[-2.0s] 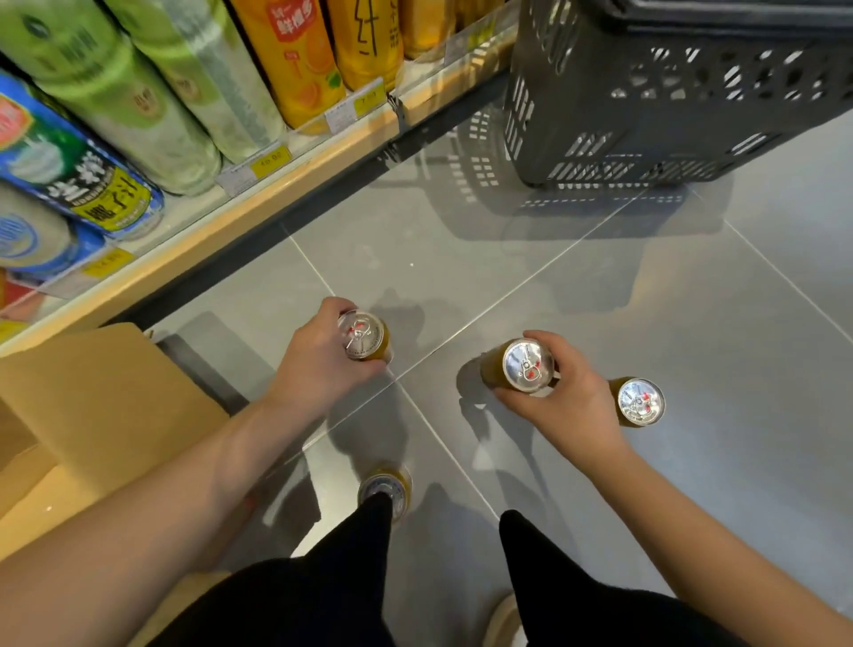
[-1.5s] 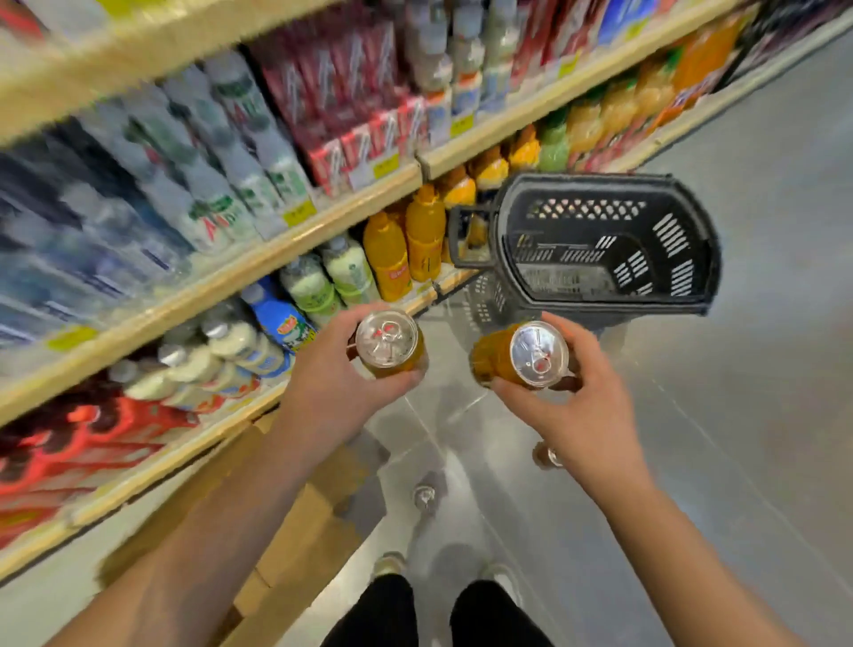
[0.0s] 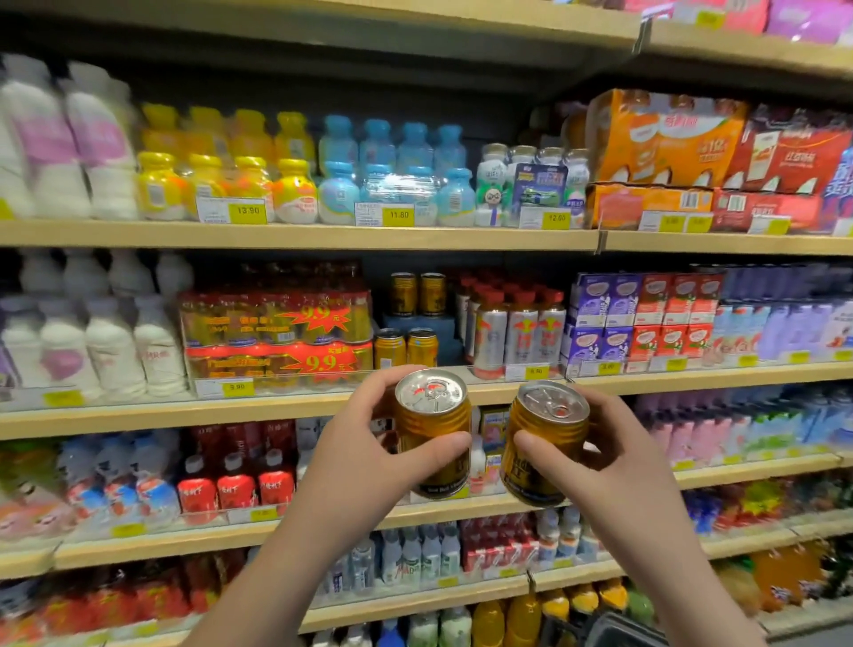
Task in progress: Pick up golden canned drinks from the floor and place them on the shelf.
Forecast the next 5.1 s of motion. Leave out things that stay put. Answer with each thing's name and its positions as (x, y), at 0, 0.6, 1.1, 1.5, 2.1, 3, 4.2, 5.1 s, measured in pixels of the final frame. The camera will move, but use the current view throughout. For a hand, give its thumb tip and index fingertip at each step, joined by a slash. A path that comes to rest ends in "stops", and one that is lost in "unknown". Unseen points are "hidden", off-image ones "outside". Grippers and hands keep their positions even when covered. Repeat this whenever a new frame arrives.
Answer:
golden drink can: (433, 431) (382, 353) (408, 325) (411, 324) (409, 322) (423, 299) (423, 308) (442, 300)
golden drink can: (544, 442) (466, 360) (473, 328) (457, 326) (450, 339) (457, 338) (465, 338) (465, 338)
left hand: (469, 441)/(431, 373) (406, 360)/(385, 321) (430, 330)/(407, 298) (431, 330)/(408, 298) (429, 326)/(405, 295) (441, 298)/(417, 273) (439, 301)/(417, 285) (476, 315)/(441, 285)
right hand: (521, 445)/(549, 393) (450, 357)/(473, 333) (458, 327)/(477, 306) (441, 324)/(459, 307) (439, 340)/(458, 330) (456, 327)/(473, 304) (502, 339)/(509, 323) (517, 341)/(527, 325)

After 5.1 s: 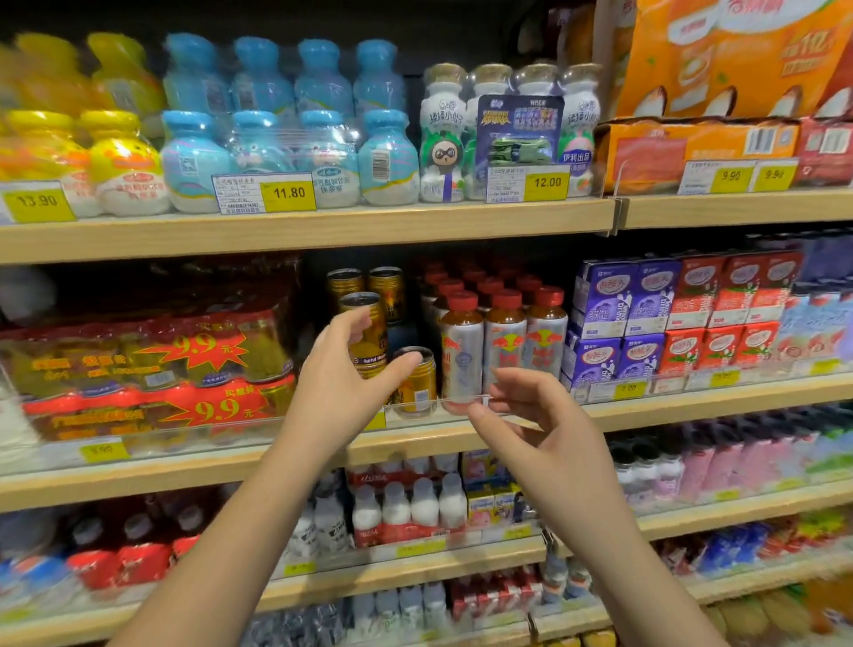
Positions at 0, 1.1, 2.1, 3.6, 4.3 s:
left hand: (416, 354)/(368, 302) outside outside outside outside
right hand: (474, 408)/(494, 374) outside outside outside outside

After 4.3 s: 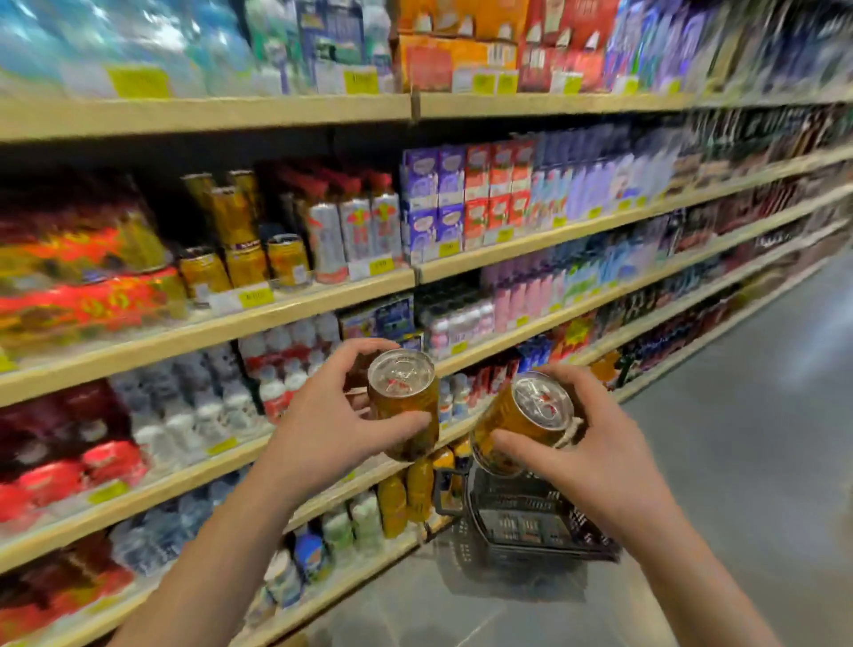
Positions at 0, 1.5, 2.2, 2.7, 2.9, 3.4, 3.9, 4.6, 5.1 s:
golden drink can: (404, 403) (192, 272) (180, 209) (188, 225) (189, 228) (187, 234) (185, 217) stops
golden drink can: (524, 423) (280, 242) (283, 189) (304, 186) (302, 184) (295, 187) (276, 193) (270, 207) (267, 204)
left hand: (426, 421)/(402, 354) (194, 256)/(155, 210) (191, 185)/(143, 157) (197, 193)/(162, 175) (197, 198)/(162, 181) (197, 207)/(162, 177) (188, 164)/(163, 138) (169, 175)/(149, 147) (149, 190)/(126, 158)
right hand: (492, 448)/(530, 379) (271, 250)/(293, 206) (269, 195)/(286, 159) (290, 191)/(304, 158) (289, 189)/(302, 156) (280, 188)/(294, 155) (256, 187)/(275, 168) (250, 202)/(273, 210) (245, 188)/(264, 164)

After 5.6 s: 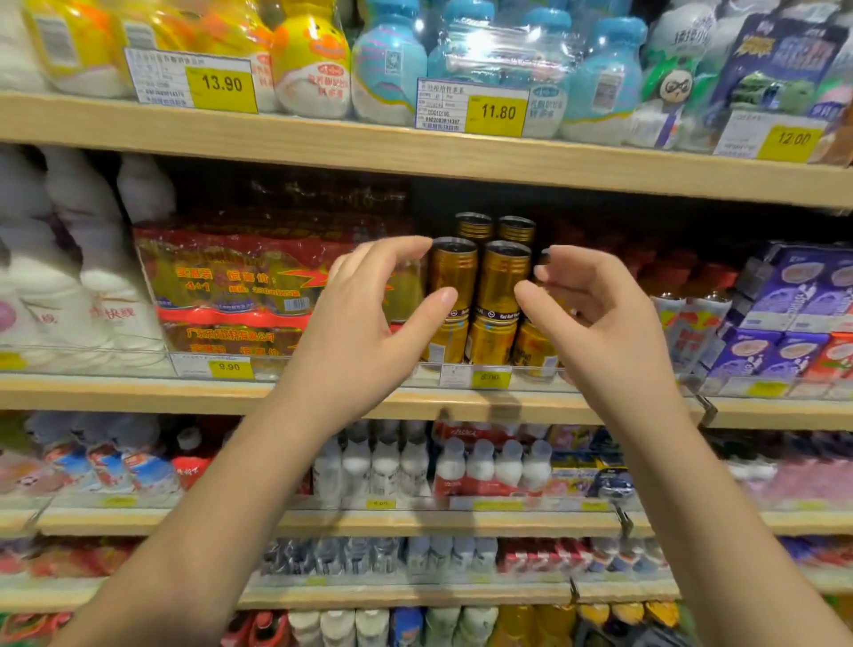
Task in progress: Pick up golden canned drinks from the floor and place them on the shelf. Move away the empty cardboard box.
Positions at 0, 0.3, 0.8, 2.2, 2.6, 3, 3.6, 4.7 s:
left hand: (448, 291)/(433, 241) (399, 337)/(373, 280) (192, 593)/(169, 469) outside outside outside outside outside
right hand: (522, 286)/(548, 244) (475, 359)/(494, 297) (345, 634)/(373, 497) outside outside outside outside outside

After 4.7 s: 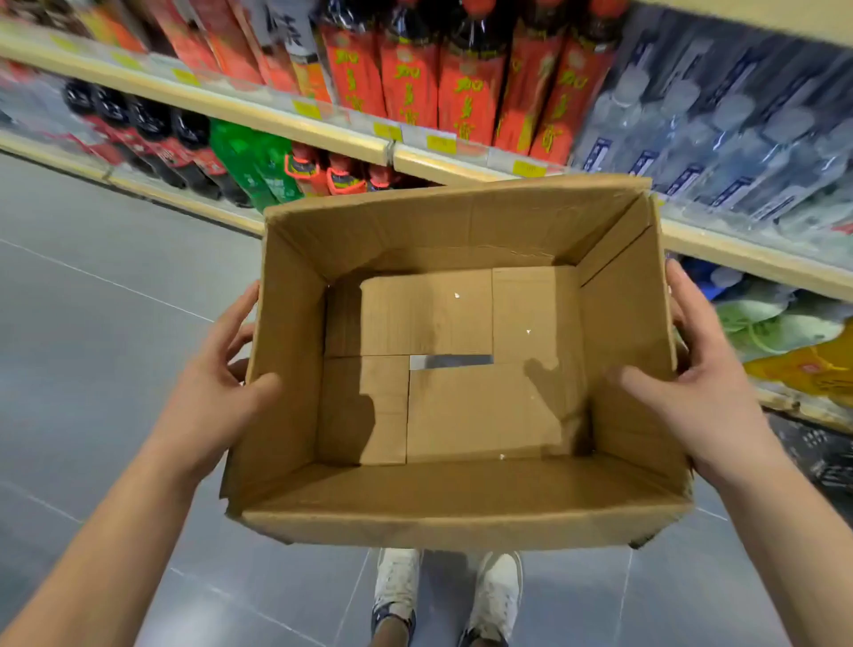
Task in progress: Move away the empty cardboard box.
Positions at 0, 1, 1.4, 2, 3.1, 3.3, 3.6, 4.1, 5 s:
empty cardboard box: (457, 367) hidden hidden hidden hidden hidden outside outside outside

